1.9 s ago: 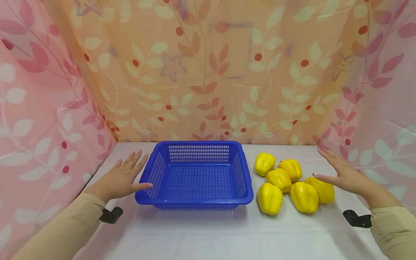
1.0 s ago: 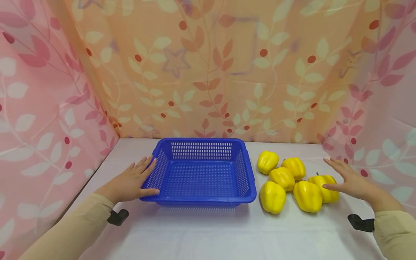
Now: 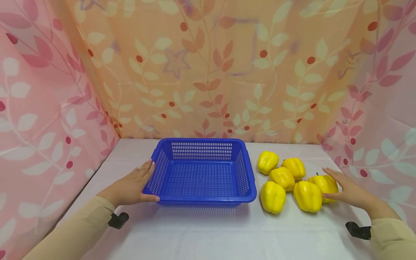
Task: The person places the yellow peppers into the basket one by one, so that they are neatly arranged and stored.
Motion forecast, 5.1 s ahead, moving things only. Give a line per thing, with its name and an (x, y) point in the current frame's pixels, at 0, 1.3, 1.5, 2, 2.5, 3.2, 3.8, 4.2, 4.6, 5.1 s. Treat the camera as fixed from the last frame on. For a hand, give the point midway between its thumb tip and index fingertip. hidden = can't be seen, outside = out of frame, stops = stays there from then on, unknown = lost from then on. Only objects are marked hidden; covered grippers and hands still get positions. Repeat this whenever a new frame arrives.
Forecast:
yellow bell pepper: (324, 188) (324, 188) (324, 188) (324, 188) (321, 186) (324, 181) (320, 171) (309, 163) (293, 159) (272, 153)
right hand: (323, 183) (328, 189) (328, 190) (326, 190) (326, 188) (330, 183) (325, 173) (314, 164) (299, 159) (276, 153)

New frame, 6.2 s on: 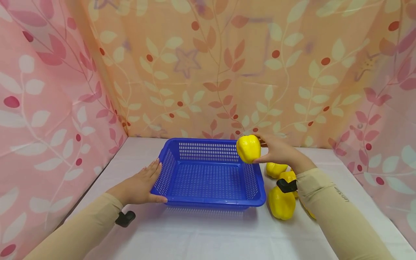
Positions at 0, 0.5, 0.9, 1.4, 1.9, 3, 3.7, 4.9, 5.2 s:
yellow bell pepper: (248, 149) (235, 147) (224, 149) (211, 155) (202, 157) (192, 162) (193, 165) stops
right hand: (251, 149) (237, 147) (225, 151) (212, 156) (202, 158) (192, 162) (192, 165) (193, 162) (193, 160)

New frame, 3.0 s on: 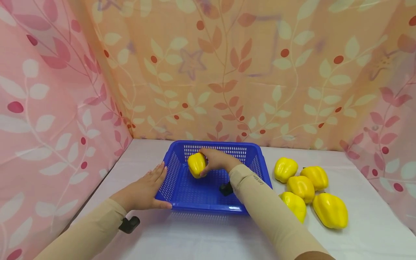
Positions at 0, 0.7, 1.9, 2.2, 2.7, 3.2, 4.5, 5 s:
right hand: (197, 165) (198, 168) (198, 165) (198, 163) (201, 158) (209, 155) (251, 145) (276, 149)

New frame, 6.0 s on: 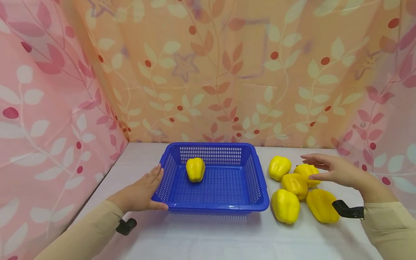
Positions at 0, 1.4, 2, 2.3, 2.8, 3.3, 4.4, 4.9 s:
right hand: (305, 169) (325, 198) (328, 202) (329, 204) (330, 206) (330, 206) (332, 206) (334, 199)

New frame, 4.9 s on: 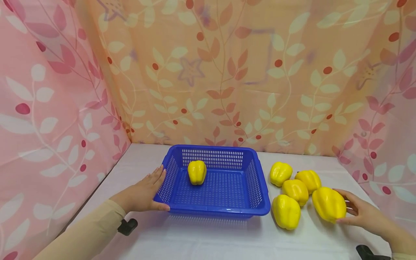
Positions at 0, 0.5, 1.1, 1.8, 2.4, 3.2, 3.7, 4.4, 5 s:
yellow bell pepper: (329, 204) (324, 196) (307, 182) (286, 166) (270, 161) (249, 156) (238, 155) (222, 159) (217, 162)
right hand: (335, 206) (329, 196) (313, 182) (291, 166) (273, 161) (252, 156) (240, 154) (223, 159) (217, 163)

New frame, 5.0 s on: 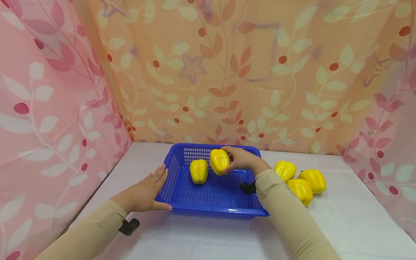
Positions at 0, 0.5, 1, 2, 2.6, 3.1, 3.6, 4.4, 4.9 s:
yellow bell pepper: (220, 162) (218, 164) (218, 167) (213, 171) stops
right hand: (220, 162) (219, 164) (218, 166) (214, 170) (213, 172) (214, 170) (215, 166) (220, 158) (228, 152)

